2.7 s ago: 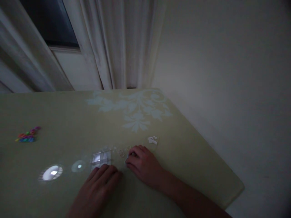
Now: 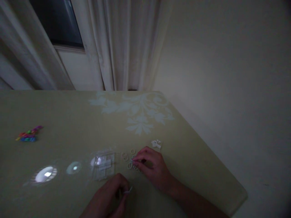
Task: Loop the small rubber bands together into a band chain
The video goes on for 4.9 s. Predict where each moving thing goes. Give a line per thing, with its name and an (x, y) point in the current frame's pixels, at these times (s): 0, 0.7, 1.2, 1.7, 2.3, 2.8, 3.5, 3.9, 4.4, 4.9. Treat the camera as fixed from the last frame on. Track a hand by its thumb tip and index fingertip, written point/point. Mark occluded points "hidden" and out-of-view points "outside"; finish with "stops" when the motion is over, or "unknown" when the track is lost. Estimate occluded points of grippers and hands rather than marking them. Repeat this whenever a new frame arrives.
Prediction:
bunch of light blue rubber bands: (129, 191) (124, 183) (125, 186) (124, 187) (126, 189) (123, 185) stops
left hand: (123, 192)/(125, 196) (117, 185)/(124, 182) (119, 189)/(125, 183) (120, 188)/(125, 183) (123, 191)/(128, 185) (119, 186)/(123, 181) (120, 187)/(126, 183) (118, 184)/(124, 180) (119, 187)/(126, 179) (120, 185)/(125, 180)
right hand: (133, 164)/(131, 162) (128, 177)/(129, 175) (127, 187)/(128, 183) (133, 166)/(134, 164) (128, 189)/(128, 185) (136, 165)/(135, 164) (129, 177)/(128, 175) (131, 169)/(131, 169) (129, 182)/(130, 183) (138, 158)/(137, 155)

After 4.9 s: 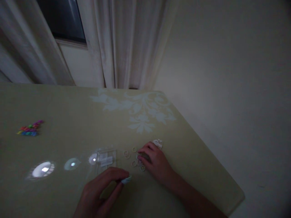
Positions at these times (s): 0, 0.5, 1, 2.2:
right hand: (139, 156)/(137, 153) (138, 157)/(138, 159) (138, 156)/(138, 157) (136, 163)/(136, 164)

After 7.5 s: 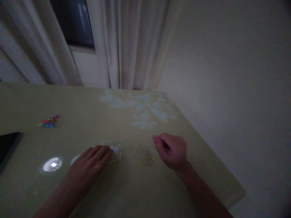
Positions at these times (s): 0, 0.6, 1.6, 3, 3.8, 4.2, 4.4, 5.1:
left hand: (96, 160)/(112, 154) (131, 179)/(141, 168) (122, 173)/(125, 158) (123, 176)/(129, 167) (125, 172)/(127, 168) (126, 174)/(129, 166) (124, 175)/(129, 169) (125, 171)/(127, 167)
right hand: (148, 140)/(149, 142) (146, 151)/(145, 151) (132, 158)/(132, 158) (133, 169)/(136, 168) (138, 155)/(138, 154) (134, 167)/(134, 167) (131, 171)/(133, 173) (129, 171)/(129, 170)

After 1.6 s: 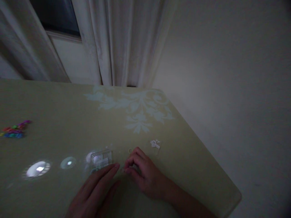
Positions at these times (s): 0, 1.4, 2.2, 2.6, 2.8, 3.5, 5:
left hand: (113, 190)/(116, 171) (112, 197)/(120, 183) (115, 192)/(117, 185) (116, 192)/(121, 183) (114, 194)/(120, 187) (115, 191)/(118, 184) (113, 192)/(117, 183)
right hand: (125, 170)/(124, 170) (125, 186)/(129, 184) (132, 162)/(132, 161) (127, 181)/(127, 180) (122, 190)/(125, 190) (120, 190)/(120, 186) (131, 178)/(132, 173)

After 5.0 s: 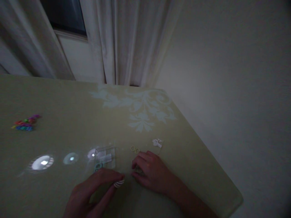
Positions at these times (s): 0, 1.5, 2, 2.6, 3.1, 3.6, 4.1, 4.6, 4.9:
bunch of cream rubber bands: (119, 183) (120, 186) (120, 186) (120, 185) (120, 184) (111, 168) hidden hidden hidden
right hand: (133, 175)/(134, 169) (142, 152)/(142, 152) (135, 162)/(136, 162) (139, 160)/(139, 159) (125, 189)/(127, 185) (129, 170)/(129, 171) (138, 154)/(136, 155) (138, 155)/(137, 151) (143, 161)/(144, 159)

